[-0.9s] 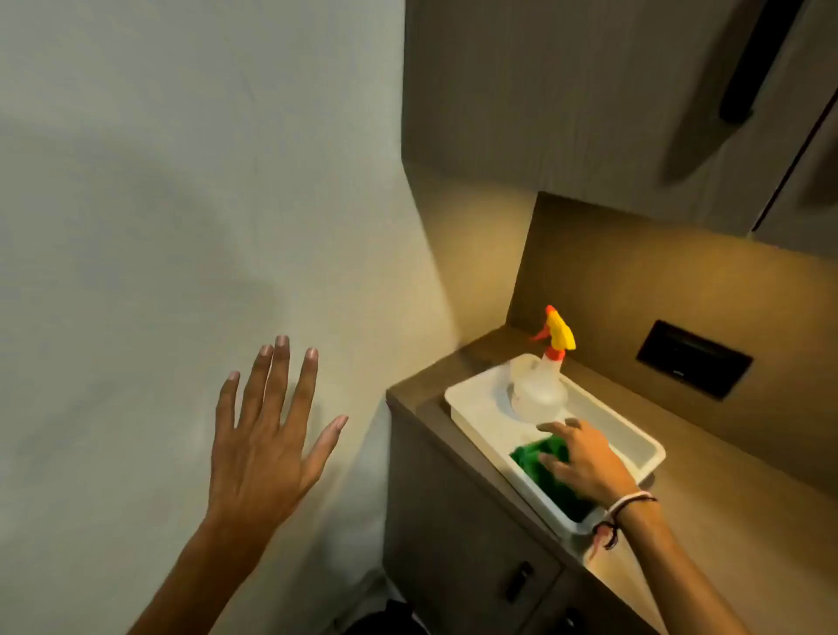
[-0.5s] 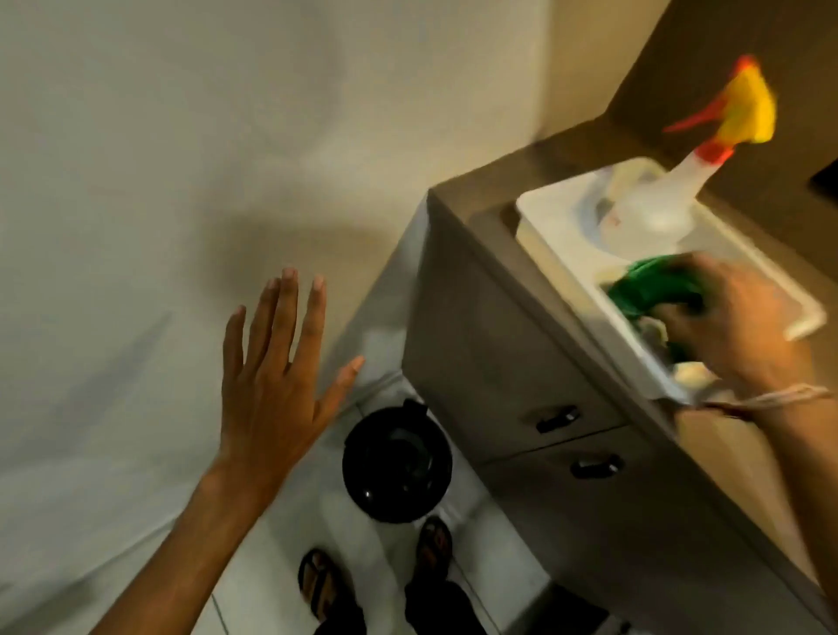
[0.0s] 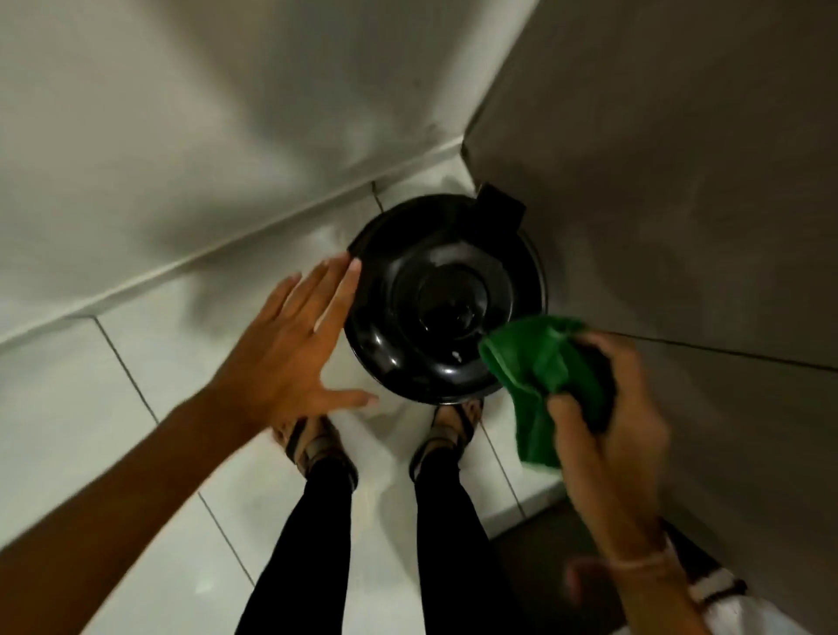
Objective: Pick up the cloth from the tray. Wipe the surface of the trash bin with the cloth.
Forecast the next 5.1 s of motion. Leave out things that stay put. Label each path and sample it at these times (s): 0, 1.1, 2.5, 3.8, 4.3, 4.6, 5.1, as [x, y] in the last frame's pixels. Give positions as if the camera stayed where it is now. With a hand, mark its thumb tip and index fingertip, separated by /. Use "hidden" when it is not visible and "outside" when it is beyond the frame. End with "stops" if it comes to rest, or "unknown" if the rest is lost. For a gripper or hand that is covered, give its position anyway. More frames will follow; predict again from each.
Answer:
green cloth: [543, 380] [438, 339] [431, 312] [453, 397] [450, 377] [367, 314] [385, 273]
left hand: [381, 396]/[347, 259] [420, 360]/[402, 239] [377, 341]/[377, 262] [351, 411]/[335, 411] [485, 378]/[432, 365] [396, 312]/[366, 277] [397, 267]/[364, 207]
right hand: [554, 388]/[571, 320] [418, 359]/[435, 311] [510, 275]/[511, 246] [498, 266]/[504, 230] [494, 267]/[505, 233] [492, 264]/[508, 230] [492, 262]/[508, 226]

